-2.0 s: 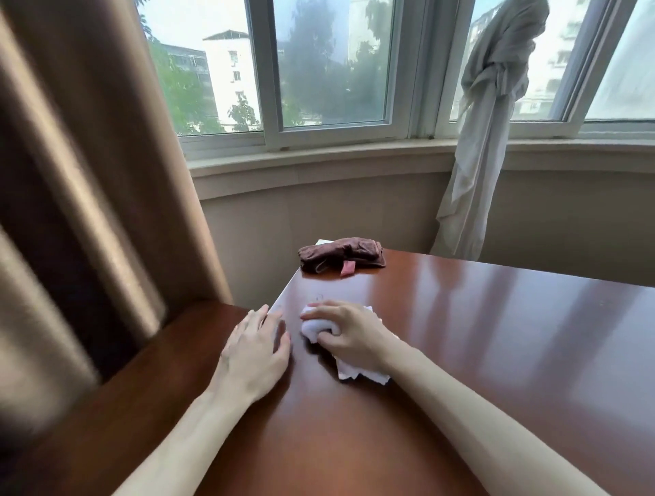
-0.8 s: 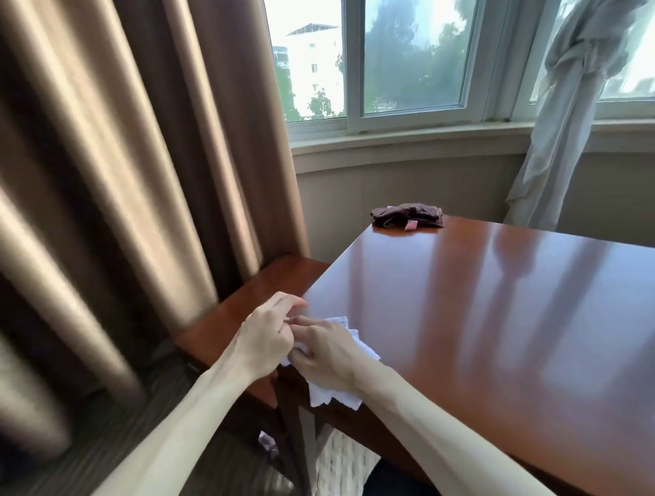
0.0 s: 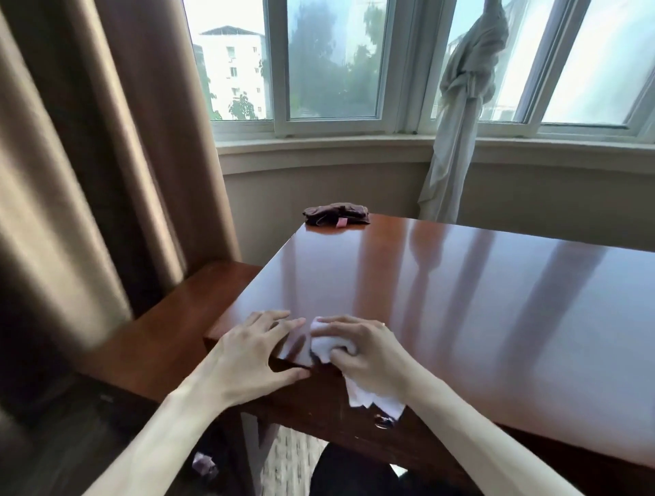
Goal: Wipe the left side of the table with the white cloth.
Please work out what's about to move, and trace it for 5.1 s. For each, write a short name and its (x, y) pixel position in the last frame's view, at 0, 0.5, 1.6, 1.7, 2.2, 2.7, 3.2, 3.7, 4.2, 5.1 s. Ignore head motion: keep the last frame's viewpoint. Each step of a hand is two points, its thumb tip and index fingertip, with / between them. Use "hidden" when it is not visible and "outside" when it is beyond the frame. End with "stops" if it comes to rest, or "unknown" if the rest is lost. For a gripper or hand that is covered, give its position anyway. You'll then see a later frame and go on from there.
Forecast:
white cloth: (351, 363) (390, 296) (400, 282) (403, 274) (432, 226) (427, 288) (453, 228) (438, 304) (433, 227) (446, 228)
left hand: (309, 371)/(303, 316) (347, 286)/(344, 270) (359, 248)/(351, 237) (358, 249)/(350, 237) (360, 247)/(350, 236) (382, 246)/(374, 239) (383, 251)/(374, 238) stops
right hand: (340, 351)/(317, 348) (374, 278)/(360, 272) (382, 271)/(366, 267) (391, 266)/(379, 265) (422, 217)/(419, 223) (413, 281)/(397, 272) (443, 218)/(437, 223) (423, 296)/(404, 291) (426, 219)/(419, 222) (439, 218)/(430, 220)

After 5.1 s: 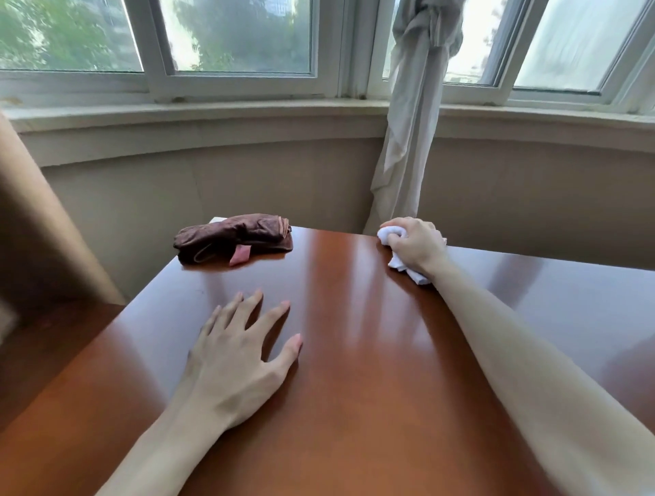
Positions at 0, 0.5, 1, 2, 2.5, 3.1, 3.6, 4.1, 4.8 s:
white cloth: (407, 253) outside outside (313, 367) (211, 305) outside outside outside (481, 311)
left hand: (296, 335)/(284, 294) (309, 398)/(293, 349) outside (120, 466)/(121, 400) (116, 472)/(116, 395) outside outside outside (415, 374)/(393, 324)
right hand: (396, 237)/(382, 240) outside/(380, 477) outside (286, 340)/(271, 331) (184, 290)/(181, 287) outside outside outside (467, 284)/(452, 289)

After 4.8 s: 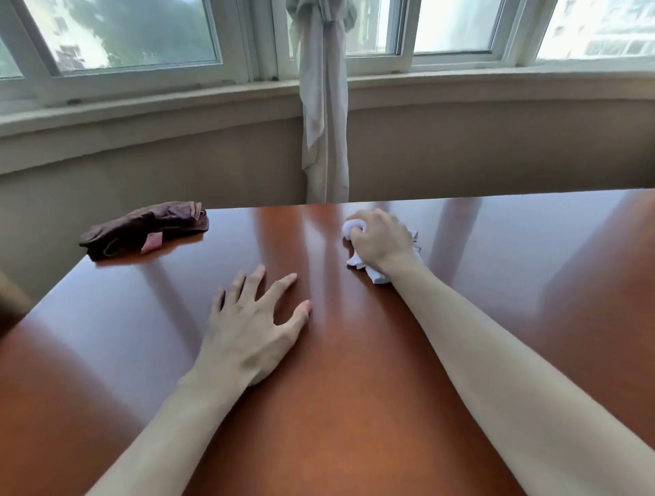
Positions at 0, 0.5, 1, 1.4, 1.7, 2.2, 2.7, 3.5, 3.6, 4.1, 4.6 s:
white cloth: (376, 250) (368, 272) (370, 285) (354, 221) (380, 320) (390, 243) (386, 267) (369, 214) (367, 217) (367, 411) (306, 218)
left hand: (307, 304)/(293, 271) (304, 300)/(292, 268) (302, 302)/(291, 267) (300, 299)/(287, 263) (301, 299)/(286, 270) (301, 299)/(284, 267) (299, 297)/(284, 267) (300, 299)/(286, 264) (299, 298)/(286, 265) (298, 302)/(283, 271) (292, 295)/(285, 263)
right hand: (360, 229)/(351, 237) (346, 253)/(330, 250) (346, 268)/(332, 260) (340, 207)/(331, 215) (353, 299)/(338, 310) (373, 225)/(366, 233) (367, 248)/(358, 259) (354, 207)/(345, 210) (350, 210)/(341, 215) (357, 398)/(311, 400) (294, 212)/(284, 216)

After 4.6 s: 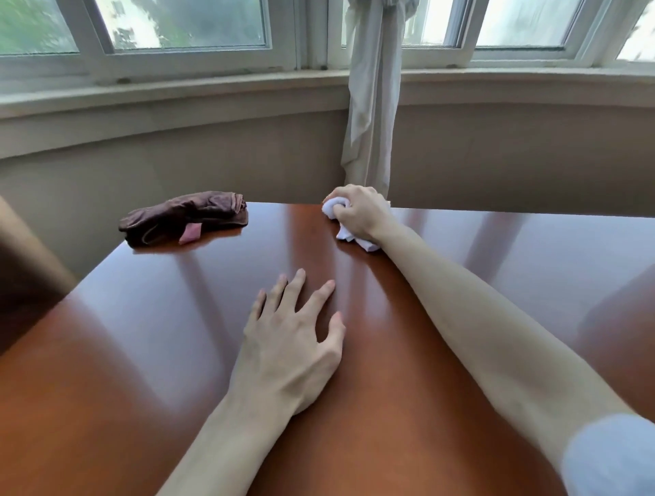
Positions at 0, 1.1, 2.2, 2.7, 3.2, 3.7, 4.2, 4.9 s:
white cloth: (352, 222) (445, 239) (430, 274) (419, 272) (477, 399) (396, 222) (477, 456) (443, 226)
right hand: (340, 214)/(327, 217) (429, 220)/(414, 224) (410, 254)/(397, 257) (402, 254)/(389, 257) (447, 361)/(430, 366) (381, 212)/(371, 213) (453, 433)/(406, 405) (426, 215)/(415, 222)

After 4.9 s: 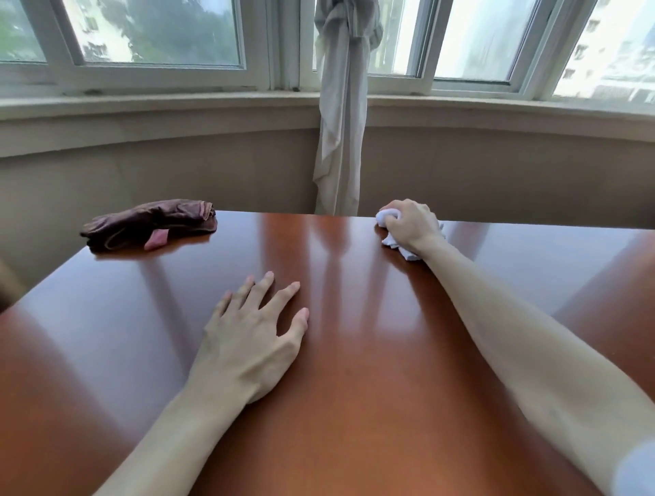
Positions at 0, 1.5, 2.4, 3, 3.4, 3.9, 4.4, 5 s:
white cloth: (404, 232) (439, 312) (417, 232) outside (426, 266) (430, 295) (488, 441) (417, 243)
left hand: (302, 310)/(295, 277) (309, 315)/(297, 283) (361, 322)/(357, 279) (361, 329)/(349, 289) (361, 329)/(354, 286) (361, 324)/(351, 287) (362, 332)/(348, 291) (358, 326)/(351, 284)
right hand: (389, 221)/(379, 228) (421, 286)/(405, 293) (403, 221)/(389, 221) outside/(428, 471) (409, 248)/(397, 252) (413, 270)/(401, 278) (446, 404)/(429, 414) (400, 229)/(388, 231)

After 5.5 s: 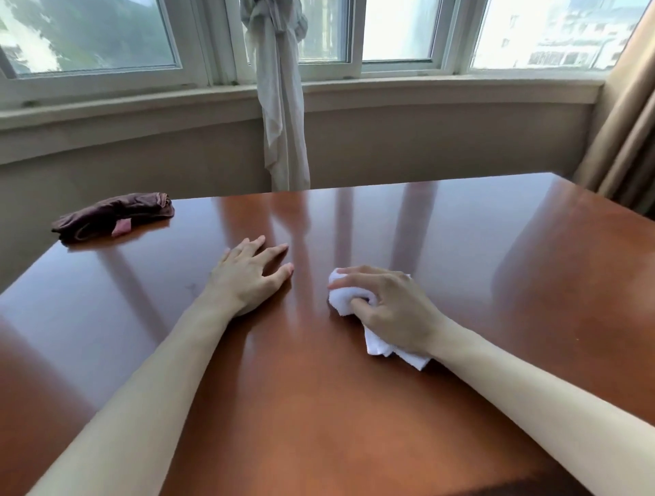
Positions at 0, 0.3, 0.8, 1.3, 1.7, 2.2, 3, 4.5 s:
white cloth: (375, 316) (357, 213) (344, 250) (302, 256) (318, 202) (262, 321) (278, 265) (386, 280)
left hand: (291, 265)/(285, 245) (287, 264)/(286, 237) (289, 264)/(283, 244) (225, 269)/(217, 249) (222, 265)/(218, 244) (207, 266)/(214, 248) (212, 265)/(214, 250) (292, 253)/(283, 233)
right hand: (359, 301)/(340, 306) (345, 203)/(334, 208) (328, 235)/(315, 234) (283, 242)/(268, 243) (304, 193)/(295, 199) (245, 312)/(213, 315) (257, 257)/(238, 259) (367, 262)/(360, 272)

